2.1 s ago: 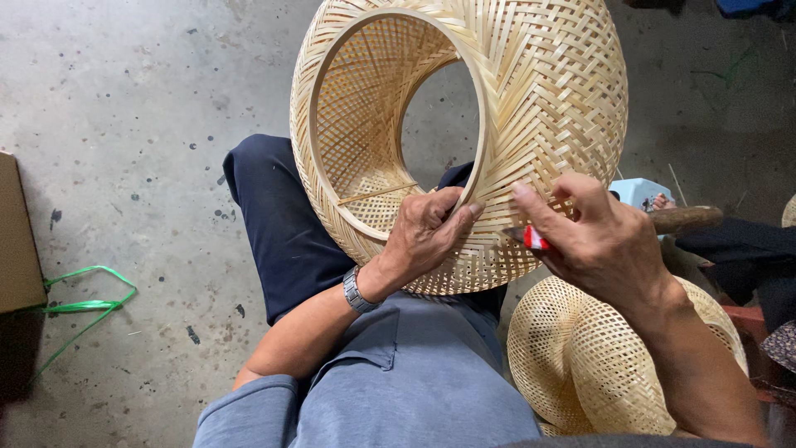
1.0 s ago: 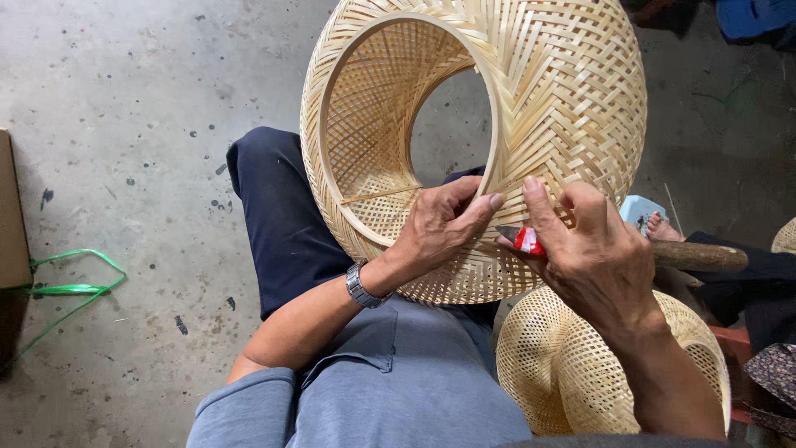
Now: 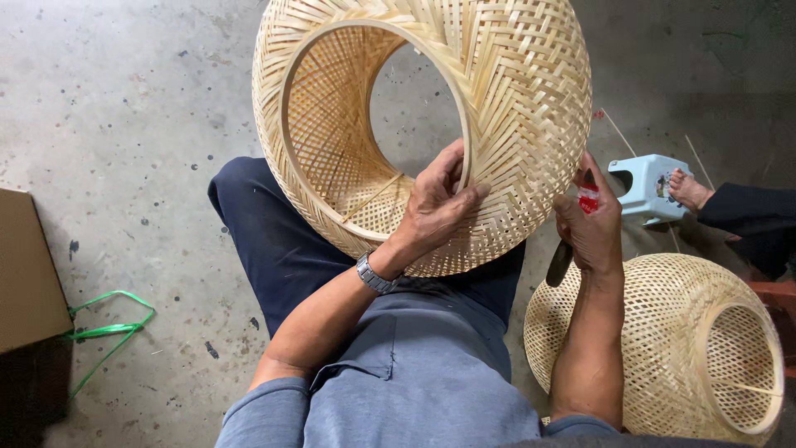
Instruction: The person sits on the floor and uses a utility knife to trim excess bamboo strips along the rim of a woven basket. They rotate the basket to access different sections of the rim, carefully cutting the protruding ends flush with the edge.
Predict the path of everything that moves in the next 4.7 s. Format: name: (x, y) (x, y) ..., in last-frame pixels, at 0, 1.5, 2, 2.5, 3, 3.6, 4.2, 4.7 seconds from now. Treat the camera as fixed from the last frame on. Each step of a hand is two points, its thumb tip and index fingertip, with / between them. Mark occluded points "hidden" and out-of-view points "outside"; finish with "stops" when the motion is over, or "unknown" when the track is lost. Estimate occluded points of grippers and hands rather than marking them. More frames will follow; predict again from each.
round woven bamboo basket: (423, 109) (413, 121) (430, 128) (429, 125) (431, 120) (427, 117) (431, 119) (433, 113)
wooden-handled knife with red wrap: (578, 221) (547, 304) (629, 230) (639, 216) (620, 216) (637, 214) (582, 187) (598, 198)
left hand: (486, 185)/(487, 138) (477, 166)/(484, 135) (475, 182)/(490, 157) (476, 184)/(482, 179) (480, 186)/(488, 177) (476, 183)/(483, 170) (478, 190)/(484, 175) (472, 201)/(489, 167)
right hand: (557, 194)/(580, 149) (573, 264)/(548, 255) (553, 214)/(561, 172) (530, 203)/(536, 164) (513, 206)/(517, 174) (521, 215)/(517, 180) (509, 198)/(492, 159) (524, 207)/(518, 141)

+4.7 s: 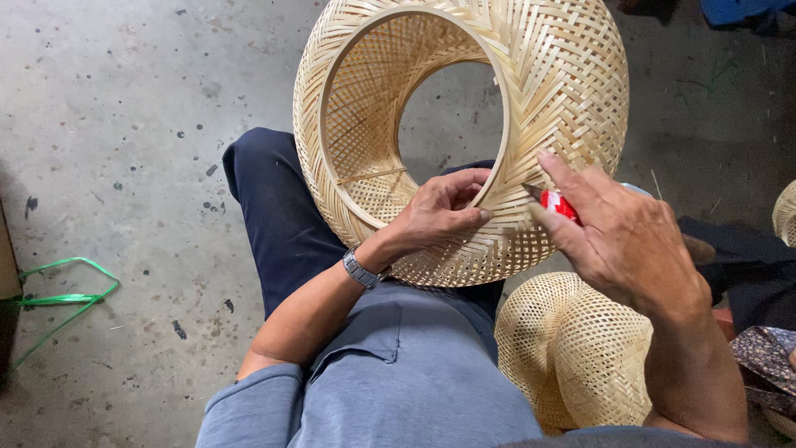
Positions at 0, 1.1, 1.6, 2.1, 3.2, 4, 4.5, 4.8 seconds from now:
round woven bamboo basket: (460, 122) (451, 128) (449, 129) (459, 134) (462, 147) (454, 148) (425, 114) (436, 118)
wooden-handled knife with red wrap: (616, 221) (628, 231) (603, 236) (589, 240) (605, 243) (619, 218) (559, 234) (578, 247)
left hand: (487, 211)/(504, 181) (491, 198)/(503, 169) (482, 192)/(502, 177) (491, 182)/(491, 184) (492, 200)/(489, 180) (480, 145)/(493, 148) (484, 168)/(487, 170) (494, 191)/(492, 180)
right hand: (544, 222)/(546, 160) (518, 218)/(526, 168) (515, 227)/(529, 171) (584, 217)/(604, 166) (582, 231)/(609, 171) (592, 192)/(614, 138) (544, 207)/(563, 172) (555, 219)/(572, 191)

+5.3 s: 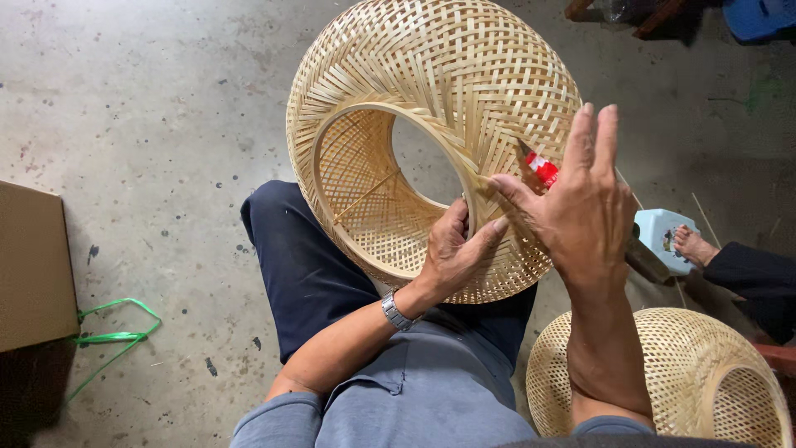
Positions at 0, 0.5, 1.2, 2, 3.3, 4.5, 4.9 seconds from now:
round woven bamboo basket: (438, 151) (433, 151) (453, 157) (458, 159) (455, 156) stops
wooden-handled knife with red wrap: (587, 209) (575, 215) (561, 225) (625, 248) (636, 246) (624, 250) (611, 263)
left hand: (499, 223)/(490, 199) (441, 179)/(482, 185) (497, 167)/(501, 153) (485, 225)/(497, 178) (488, 220)/(489, 211) (494, 217)/(490, 205) (496, 215)/(490, 206)
right hand: (493, 184)/(587, 113) (487, 192)/(572, 121) (511, 195)/(582, 162) (569, 228)/(579, 186) (545, 221)/(554, 201) (529, 229)/(540, 195) (517, 246)/(527, 211)

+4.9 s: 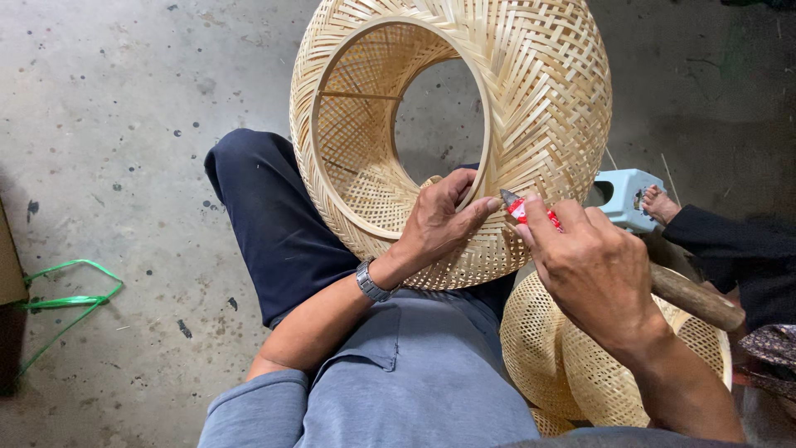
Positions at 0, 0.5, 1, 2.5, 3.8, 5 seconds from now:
wooden-handled knife with red wrap: (619, 259) (631, 250) (645, 239) (640, 232) (622, 201) (618, 259)
left hand: (497, 199)/(489, 188) (480, 199)/(491, 182) (476, 194)/(491, 178) (478, 197)/(496, 167) (491, 190)/(493, 178) (488, 208)/(487, 187)
right hand: (520, 235)/(533, 197) (527, 230)/(536, 197) (532, 214)/(546, 194) (520, 213)/(544, 197) (567, 183)/(625, 130) (597, 229)/(607, 197)

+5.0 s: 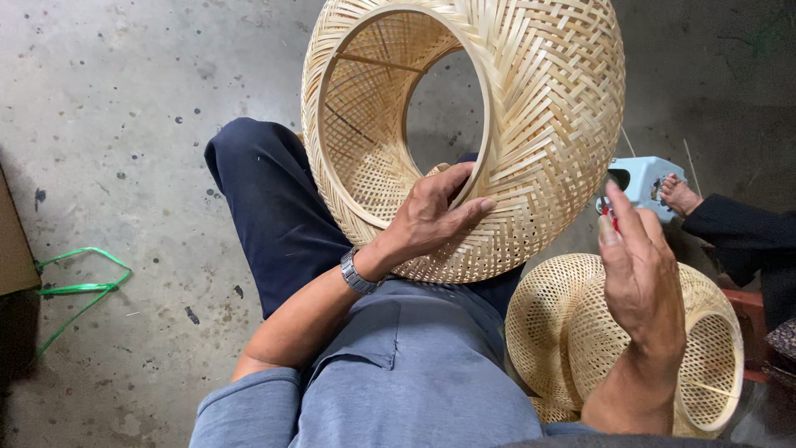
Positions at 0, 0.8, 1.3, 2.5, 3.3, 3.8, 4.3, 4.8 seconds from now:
wooden-handled knife with red wrap: (628, 255) (627, 262) (614, 258) (601, 261) (593, 254) (589, 252) (598, 225) (591, 250)
left hand: (491, 201)/(491, 178) (490, 207)/(494, 183) (490, 205)/(497, 170) (480, 196)/(491, 165) (478, 193)/(474, 187) (480, 190)/(475, 172) (480, 178)/(479, 178) (469, 158)/(489, 146)
right hand: (606, 224)/(618, 189) (537, 233)/(550, 191) (524, 225)/(528, 188) (511, 231)/(515, 192) (506, 248)/(526, 182) (513, 228)/(536, 175) (559, 195)/(598, 137) (530, 226)/(546, 174)

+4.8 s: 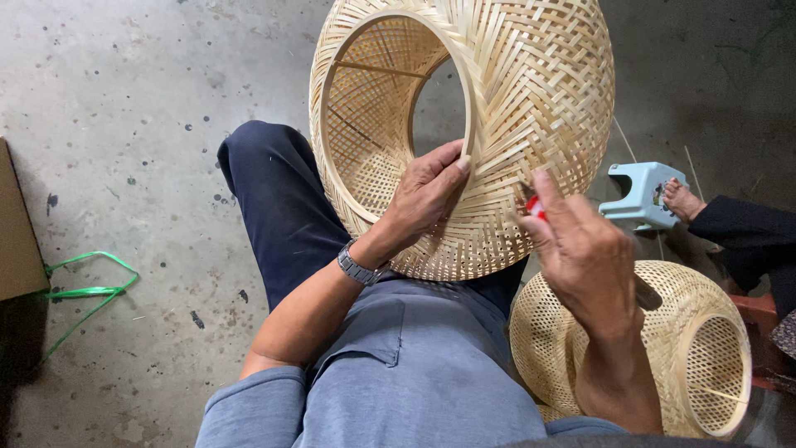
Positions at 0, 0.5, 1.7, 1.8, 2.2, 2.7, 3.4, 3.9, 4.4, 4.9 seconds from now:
round woven bamboo basket: (461, 119) (455, 120) (458, 120) (457, 120) (456, 121) (457, 123) (459, 123) (462, 119) (445, 91) (452, 103)
wooden-handled knife with red wrap: (587, 245) (575, 251) (575, 262) (577, 264) (576, 259) (668, 198) (584, 256) (606, 210) (564, 204) (563, 243)
left hand: (466, 158)/(486, 147) (466, 164)/(486, 146) (467, 166)/(488, 147) (467, 167)/(489, 147) (467, 166)/(489, 148) (462, 167)/(488, 156) (428, 137)/(488, 159) (446, 111)/(469, 137) (504, 114)/(491, 111) (510, 179)/(512, 162)
right hand: (527, 224)/(542, 172) (491, 214)/(494, 168) (494, 227)/(502, 162) (496, 229)/(501, 166) (493, 223)/(490, 179) (647, 151)/(676, 111) (498, 218)/(514, 153) (615, 154)/(593, 158) (581, 145)/(554, 144) (565, 211)/(558, 179)

